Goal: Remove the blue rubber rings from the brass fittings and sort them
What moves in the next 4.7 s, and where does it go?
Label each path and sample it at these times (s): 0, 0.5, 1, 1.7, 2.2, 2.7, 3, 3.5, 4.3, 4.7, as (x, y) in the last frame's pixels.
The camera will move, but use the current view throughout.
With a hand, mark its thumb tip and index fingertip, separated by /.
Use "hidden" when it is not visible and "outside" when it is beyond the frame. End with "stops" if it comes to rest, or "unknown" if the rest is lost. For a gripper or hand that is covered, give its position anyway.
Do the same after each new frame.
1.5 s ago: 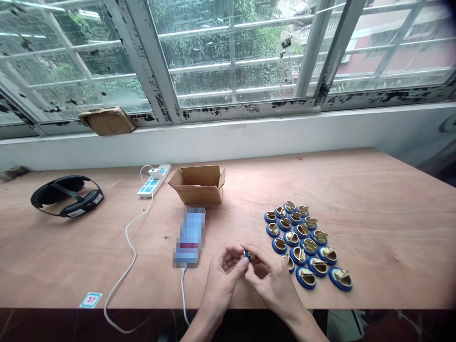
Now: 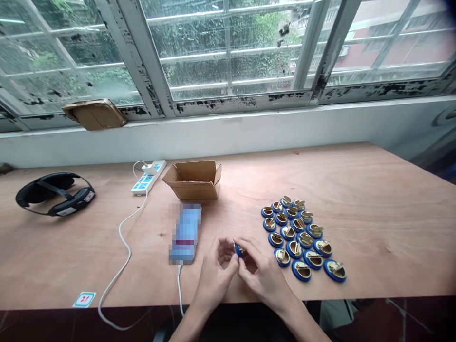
brass fitting: (242, 251) (243, 253) (242, 257) (250, 256) (252, 259) (248, 260) (247, 259) (245, 260) (225, 257) (232, 253)
blue rubber ring: (239, 251) (240, 252) (240, 253) (242, 252) (245, 254) (241, 257) (241, 257) (243, 256) (248, 250) (244, 213)
left hand: (239, 254)/(236, 246) (240, 255)/(236, 247) (241, 254)/(235, 249) (245, 261)/(238, 247) (249, 266)/(242, 258) (237, 253)/(235, 239) (238, 255)/(239, 240) (238, 254)/(241, 241) (237, 253)/(229, 238) (238, 253)/(239, 245)
right hand: (244, 261)/(231, 241) (246, 262)/(231, 243) (244, 262)/(230, 246) (242, 258)/(236, 243) (246, 258)/(239, 242) (242, 262)/(234, 249) (239, 262)/(234, 247) (242, 261)/(238, 248) (246, 253)/(247, 238) (241, 216)/(238, 206)

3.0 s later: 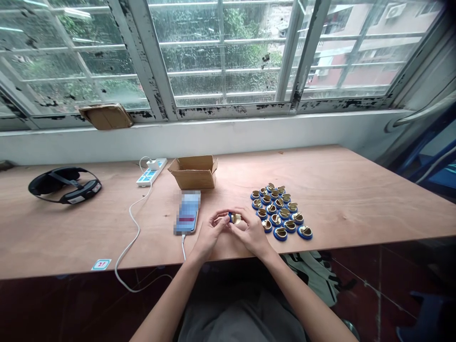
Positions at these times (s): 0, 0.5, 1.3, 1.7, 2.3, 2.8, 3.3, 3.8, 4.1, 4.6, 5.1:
brass fitting: (237, 218) (236, 218) (221, 219) (227, 220) (222, 213) (218, 208) stops
blue rubber ring: (232, 218) (234, 217) (238, 211) (236, 192) (240, 195) stops
brass fitting: (261, 213) (261, 213) (261, 213) (261, 213) (261, 213) (257, 210) (234, 216) (231, 216) (234, 218) (233, 215) (232, 221)
blue rubber ring: (261, 215) (261, 215) (261, 215) (261, 215) (261, 215) (255, 212) (232, 211) (231, 215) (230, 216) (230, 218) (230, 220)
left hand: (230, 218)/(231, 211) (231, 217)/(233, 211) (230, 219)/(224, 210) (231, 222)/(232, 216) (221, 210)/(231, 202) (241, 210)/(242, 204) (221, 201)/(236, 209) (225, 205)/(235, 209) (233, 210)/(238, 204) (231, 213)/(236, 203) (231, 221)/(235, 207)
right hand: (231, 223)/(227, 211) (234, 223)/(230, 213) (236, 215)/(237, 205) (233, 195)/(231, 188) (257, 201)/(259, 199) (258, 205)/(258, 210) (235, 221)/(237, 226) (235, 218)/(232, 215) (236, 217)/(233, 217) (236, 219)/(235, 224) (233, 228)/(231, 228)

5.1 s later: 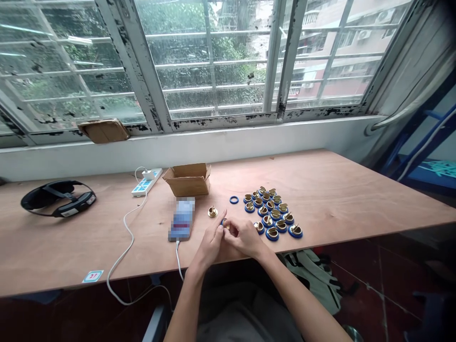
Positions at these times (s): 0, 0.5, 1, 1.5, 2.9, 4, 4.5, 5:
left hand: (224, 225)/(228, 211) (226, 228)/(234, 221) (225, 228)/(232, 219) (220, 221)/(229, 224) (224, 221)/(229, 225) (223, 218)/(229, 221) (222, 217)/(223, 223) (227, 219)/(228, 221)
right hand: (226, 232)/(224, 232) (226, 233)/(225, 232) (225, 233)/(224, 232) (226, 233)/(224, 232) (225, 219)/(226, 234) (224, 223)/(228, 238) (218, 229)/(221, 237) (228, 220)/(225, 233)

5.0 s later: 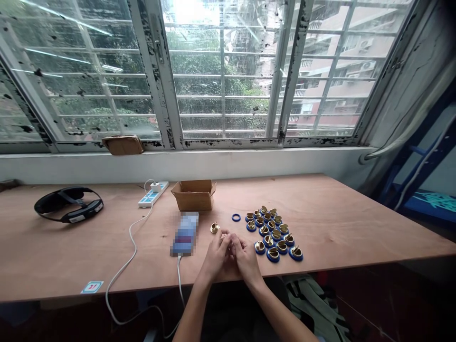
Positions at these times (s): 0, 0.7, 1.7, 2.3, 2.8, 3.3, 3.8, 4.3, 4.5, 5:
brass fitting: hidden hidden hidden (226, 239) (228, 237) (230, 236) (238, 228) (237, 230) (238, 229) hidden
blue rubber ring: hidden hidden hidden hidden (230, 236) (227, 239) (221, 235) (237, 213) stops
left hand: (231, 234)/(232, 237) (225, 234)/(231, 246) (227, 236)/(228, 243) (232, 241)/(234, 234) (231, 239)/(235, 232) (231, 243)/(230, 234) (225, 237)/(222, 226) (238, 217)/(240, 207) (233, 212)/(235, 203) (240, 221)/(242, 217)
right hand: (232, 235)/(228, 248) (223, 243)/(224, 252) (226, 246)/(224, 249) (231, 236)/(225, 242) (232, 235)/(228, 242) (234, 235)/(230, 239) (242, 232)/(238, 236) (243, 231)/(238, 237) (244, 230)/(241, 237) (248, 231)/(245, 230)

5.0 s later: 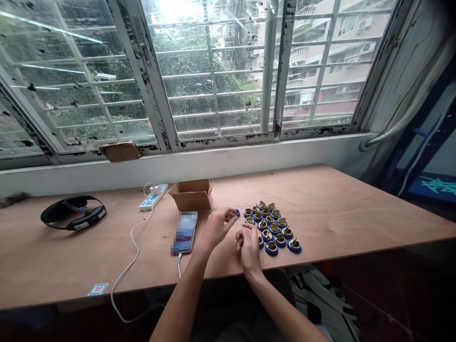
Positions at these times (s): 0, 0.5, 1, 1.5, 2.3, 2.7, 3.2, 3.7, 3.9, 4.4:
brass fitting: (261, 241) (261, 241) (256, 241) (236, 230) (230, 237) stops
blue rubber ring: (261, 244) (261, 244) (255, 242) (239, 231) (228, 235) stops
left hand: (237, 217)/(238, 214) (220, 218)/(221, 218) (221, 218)/(222, 210) (233, 231)/(239, 225) (230, 235)/(235, 228) (230, 236)/(235, 226) (235, 239)/(239, 229) (232, 238)/(238, 232) (234, 243)/(239, 233) (231, 234)/(237, 230)
right hand: (244, 227)/(242, 227) (235, 232)/(234, 229) (259, 239)/(257, 233) (238, 235)/(233, 227) (231, 240)/(224, 232) (231, 241)/(226, 233) (236, 243)/(229, 235) (234, 245)/(225, 238) (237, 247)/(225, 239) (237, 242)/(227, 232)

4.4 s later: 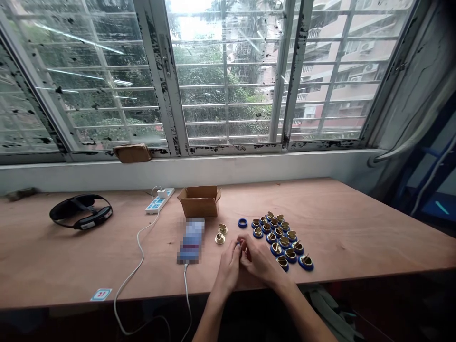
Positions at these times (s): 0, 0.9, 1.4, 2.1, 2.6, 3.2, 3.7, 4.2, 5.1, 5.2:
left hand: (242, 244)/(247, 241) (236, 241)/(244, 249) (236, 242)/(242, 238) (235, 245)/(242, 238) (229, 240)/(236, 244) (231, 243)/(237, 246) (233, 242)/(237, 238) (232, 241)/(234, 240) (234, 242)/(229, 234) (234, 242)/(228, 235)
right hand: (246, 253)/(236, 241) (241, 258)/(236, 246) (236, 252)/(236, 241) (236, 254)/(233, 243) (234, 258)/(232, 242) (235, 258)/(231, 245) (232, 250)/(231, 235) (233, 250)/(228, 237) (238, 245)/(235, 231) (237, 246)/(233, 234)

